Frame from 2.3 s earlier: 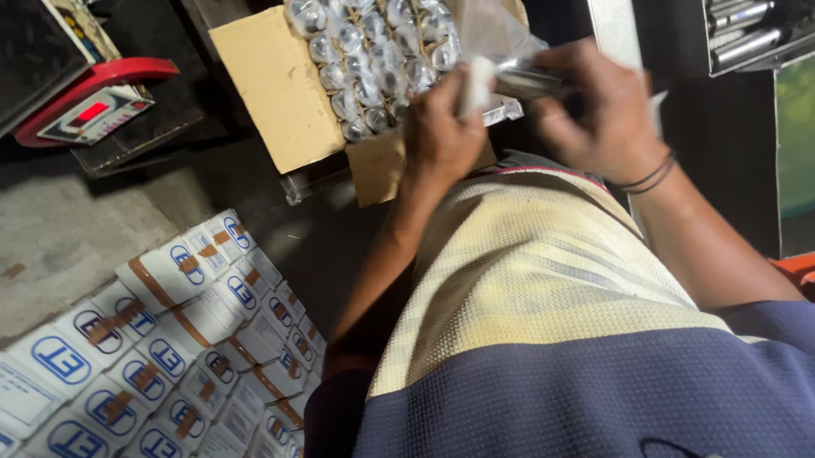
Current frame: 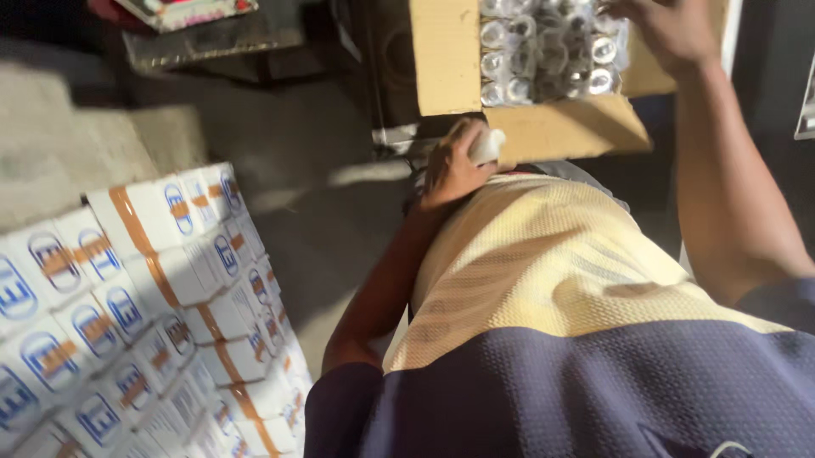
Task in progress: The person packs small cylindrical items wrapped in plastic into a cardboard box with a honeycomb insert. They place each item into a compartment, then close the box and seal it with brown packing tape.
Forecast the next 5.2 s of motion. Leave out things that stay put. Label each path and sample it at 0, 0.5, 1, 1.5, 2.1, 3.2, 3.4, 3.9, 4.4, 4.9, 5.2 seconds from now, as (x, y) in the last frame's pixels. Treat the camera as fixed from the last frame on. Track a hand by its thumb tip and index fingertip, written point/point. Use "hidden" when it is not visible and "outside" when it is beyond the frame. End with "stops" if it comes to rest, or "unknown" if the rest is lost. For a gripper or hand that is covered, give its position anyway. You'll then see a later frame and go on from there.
white cardboard box: (548, 57) (537, 60) (504, 103) (501, 99) (492, 105) (507, 114) (509, 119) (518, 106) stops
brown packing tape roll: hidden hidden (420, 44) (420, 44) (420, 44) (420, 44) (420, 44) (410, 44) (561, 50) (553, 98) (543, 104)
bundle of white plastic sleeves: (486, 145) (443, 160) (382, 102) (372, 101) (441, 126) (456, 108) (466, 138) (449, 150) (454, 152) (458, 151) (479, 148)
left hand: (509, 159)/(489, 127) (478, 111)/(463, 136) (431, 106)/(363, 65) (425, 112)/(350, 68) (468, 110)/(468, 60) (494, 88)/(491, 51) (502, 131)/(503, 101) (509, 140)/(506, 110) (514, 119)/(507, 86) (522, 137)/(521, 99) (525, 149)/(515, 105)
right hand: outside (607, 111)/(606, 137) outside outside (482, 158)/(490, 125) (484, 61)/(498, 27) (487, 25)/(507, 24) (370, 73)/(363, 52) (565, 63)/(567, 52) (543, 123)/(547, 94) (548, 78)/(540, 58)

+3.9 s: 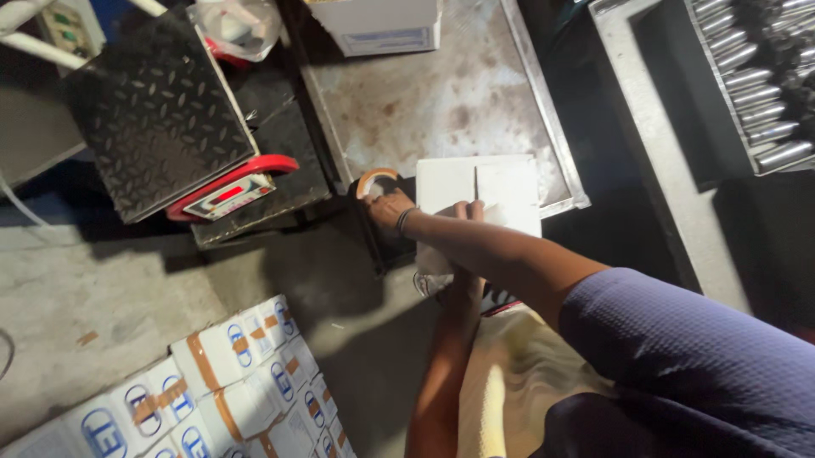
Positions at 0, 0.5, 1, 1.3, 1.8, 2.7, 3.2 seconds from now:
white cardboard box: (479, 210) (481, 215) (480, 209) (484, 209) (482, 215) (478, 230) (474, 229)
brown packing tape roll: (378, 190) (484, 170) (489, 205) (489, 208) (493, 211) hidden hidden
bundle of white plastic sleeves: (439, 254) (444, 256) (444, 254) (467, 246) (477, 255) (474, 282) hidden
left hand: (490, 234)/(478, 212) (488, 217)/(472, 195) (497, 231)/(480, 204) (507, 238)/(485, 206) (511, 242)/(481, 213) (508, 299)/(494, 288) (492, 264)/(484, 274)
right hand: (361, 213)/(354, 199) (504, 171)/(505, 163) (498, 221)/(490, 200) (490, 187)/(480, 175) (472, 157)/(470, 154) unknown

